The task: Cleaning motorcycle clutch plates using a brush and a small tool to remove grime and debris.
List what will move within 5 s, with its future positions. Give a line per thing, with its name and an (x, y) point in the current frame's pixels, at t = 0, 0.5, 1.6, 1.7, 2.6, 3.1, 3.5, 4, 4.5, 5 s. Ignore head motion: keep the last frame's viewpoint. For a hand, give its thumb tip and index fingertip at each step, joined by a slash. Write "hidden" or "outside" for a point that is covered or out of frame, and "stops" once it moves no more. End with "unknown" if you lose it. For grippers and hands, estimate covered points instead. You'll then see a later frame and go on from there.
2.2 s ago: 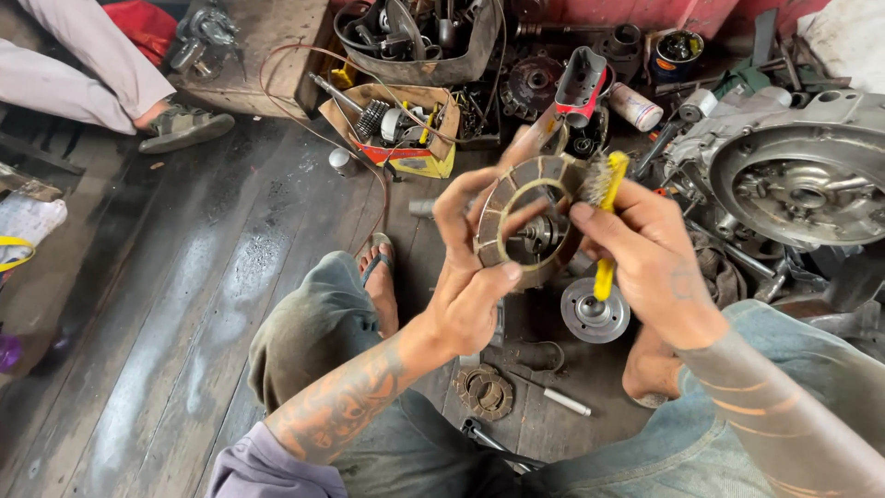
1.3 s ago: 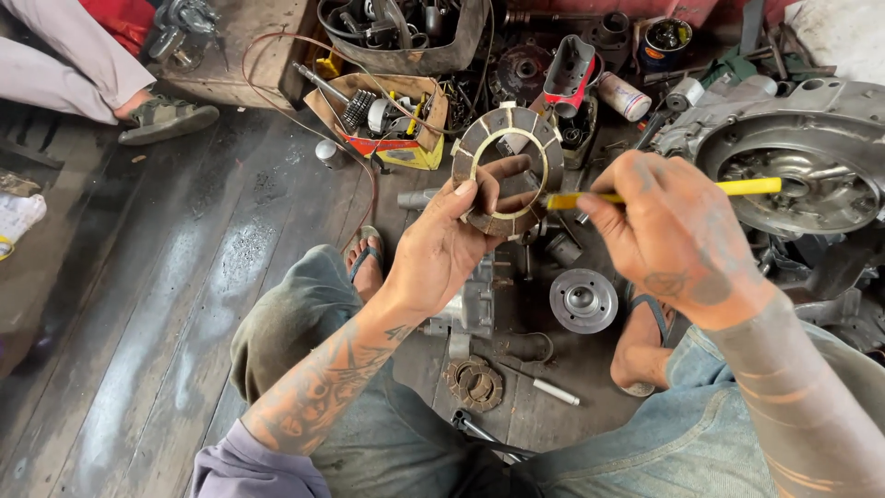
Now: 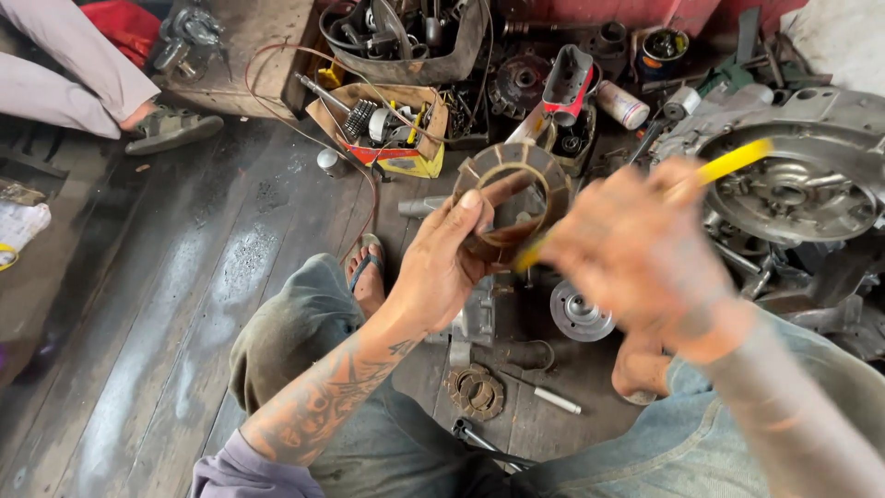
brown clutch friction plate: (513, 203) (506, 192) (521, 205) (521, 208) (530, 227) (536, 239) (531, 233) (520, 223) (523, 224) (508, 209)
yellow wire brush: (644, 202) (696, 169) (706, 190) (669, 197) (709, 179) (716, 183) (712, 182) (721, 149) (604, 226) (604, 226)
left hand: (465, 196)/(470, 234) (464, 191)/(468, 231) (473, 198)/(473, 240) (475, 197)/(474, 239) (487, 211)/(485, 248) (494, 218)/(484, 259) (488, 214)/(482, 253) (470, 208)/(472, 251) (488, 221)/(536, 196) (475, 210)/(528, 194)
right hand: (553, 228)/(571, 236) (579, 205)/(595, 212) (628, 223)/(635, 216) (594, 235)/(605, 233) (621, 215)/(630, 218) (617, 213)/(630, 214) (607, 203)/(621, 206) (689, 152)/(699, 144) (593, 231)/(600, 222) (602, 225)/(611, 215)

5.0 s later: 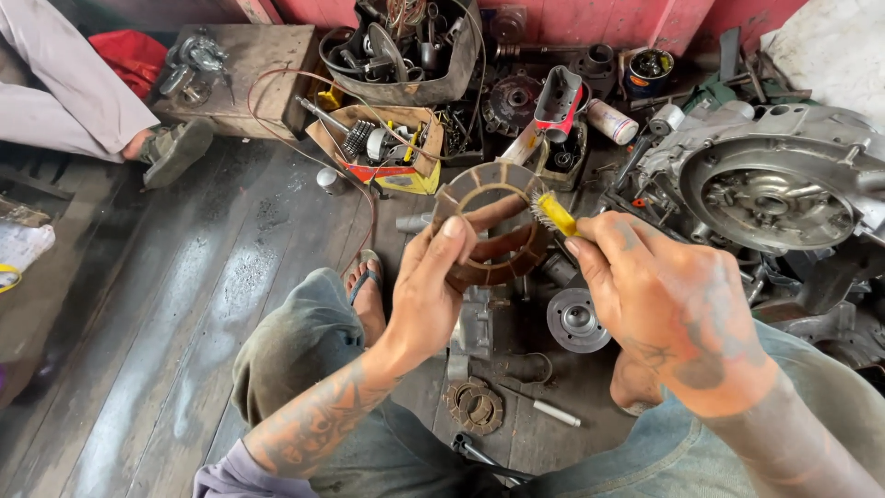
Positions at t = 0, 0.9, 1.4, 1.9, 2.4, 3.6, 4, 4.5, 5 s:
brown clutch friction plate: (494, 224) (510, 242) (546, 292) (539, 265) (537, 263) (539, 258) (540, 255) (532, 243) (533, 252)
yellow wire brush: (588, 238) (597, 227) (624, 250) (730, 202) (643, 207) (644, 213) (634, 230) (661, 213) (631, 230)
left hand: (462, 225)/(513, 208) (476, 235)/(509, 233) (510, 259)/(553, 268) (506, 250)/(555, 255) (511, 253)/(537, 261) (501, 262)/(511, 280) (503, 257)/(519, 268) (495, 254)/(500, 278) (496, 253)/(523, 249)
right hand: (586, 237)/(594, 227) (596, 231)/(601, 217) (589, 230)/(590, 211) (626, 219)/(620, 206) (560, 226)/(559, 217) (570, 216)/(571, 203) (571, 224)/(575, 211) (589, 216)/(592, 204) (570, 212)/(576, 204)

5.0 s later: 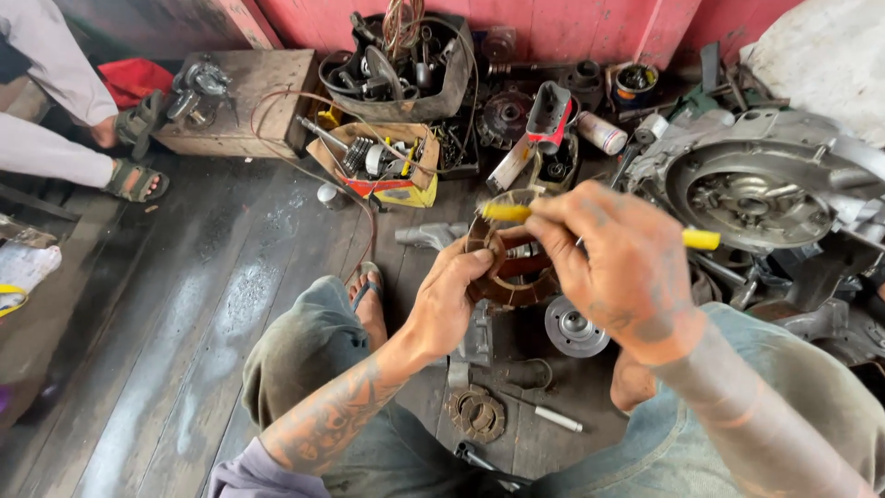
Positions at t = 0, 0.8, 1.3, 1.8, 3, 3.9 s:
brown clutch friction plate: (514, 252) (473, 208) (497, 222) (535, 196) (442, 239) (431, 236)
yellow wire brush: (599, 225) (615, 185) (584, 208) (612, 208) (558, 267) (557, 257)
left hand: (479, 254)/(505, 249) (424, 218)/(429, 238) (458, 230)/(464, 206) (421, 176)/(462, 189) (370, 190)/(450, 163) (378, 217)/(437, 172)
right hand: (544, 211)/(548, 203) (624, 174)/(617, 151) (544, 215)/(550, 205) (582, 181)/(583, 187) (522, 288)/(511, 254) (498, 259)/(509, 262)

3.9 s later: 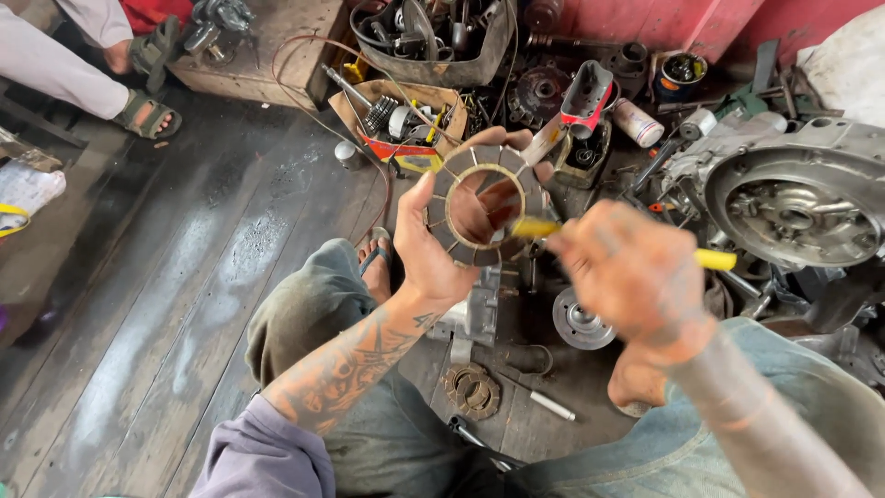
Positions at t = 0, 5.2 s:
brown clutch friction plate: (485, 205) (492, 250)
brown clutch friction plate: (476, 394) (469, 375)
left hand: (432, 177)/(501, 134) (483, 380)/(498, 353)

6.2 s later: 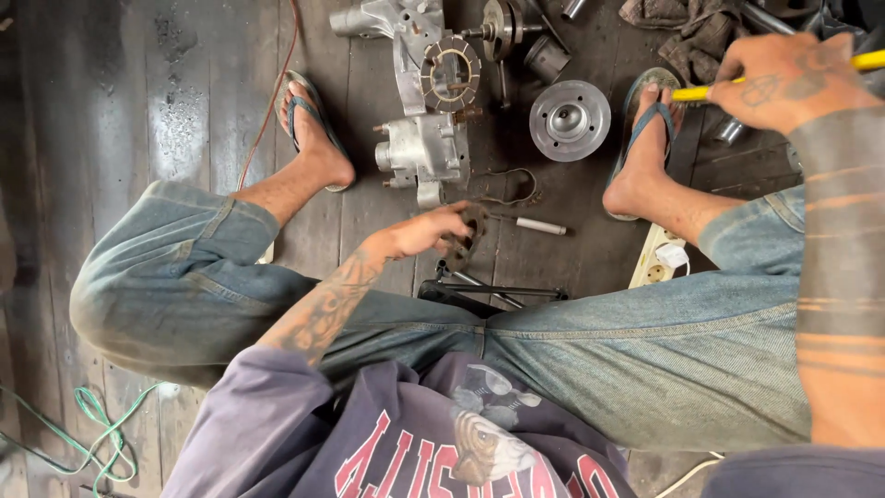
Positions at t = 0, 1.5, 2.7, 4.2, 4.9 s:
yellow wire brush: (781, 77) hidden (541, 187) (173, 339) (173, 339)
brown clutch friction plate: (463, 235) outside outside (176, 29) (201, 45)
thin file with silver handle: (527, 223) (527, 223) (527, 223) outside outside
left hand: (460, 228)/(472, 211) (245, 52)/outside outside outside outside
right hand: (716, 92)/(737, 95) outside (519, 203)/(527, 201) outside outside

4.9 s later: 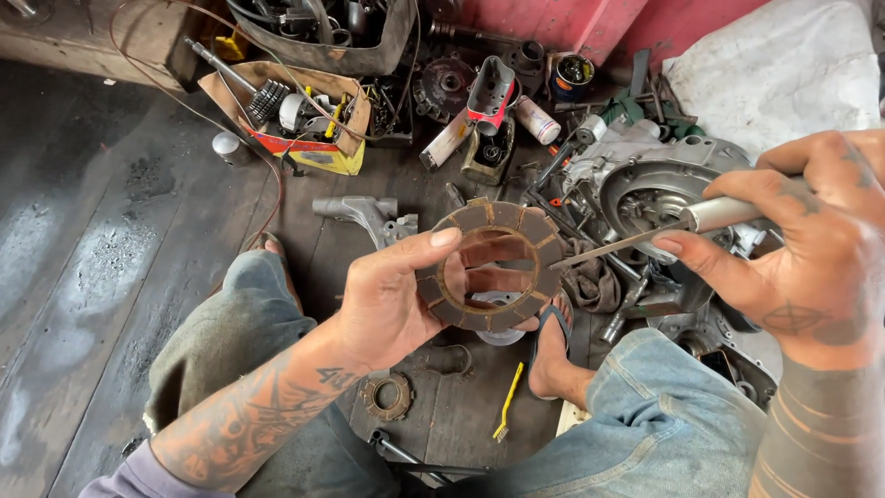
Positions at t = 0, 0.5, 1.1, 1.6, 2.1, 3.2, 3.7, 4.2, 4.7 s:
brown clutch friction plate: (491, 266) (478, 256) (485, 245) (479, 247) (470, 248) (472, 263) (471, 265) stops
thin file with silver handle: (678, 224) (633, 217) (652, 198) (636, 204) (689, 204) (654, 217) (646, 220) (637, 223) (625, 223)
left hand: (447, 235)/(516, 223) (440, 217)/(515, 208) (422, 198)/(510, 187) (426, 216)/(506, 192) (424, 229)/(491, 187) (444, 249)/(497, 209) (444, 244)/(500, 212) stops
right hand: (651, 231)/(712, 192) (607, 233)/(657, 204) (626, 204)/(687, 174) (617, 212)/(674, 180) (679, 212)/(733, 185) (633, 222)/(687, 198) (622, 223)/(677, 199) (616, 228)/(668, 202) (604, 231)/(653, 204)

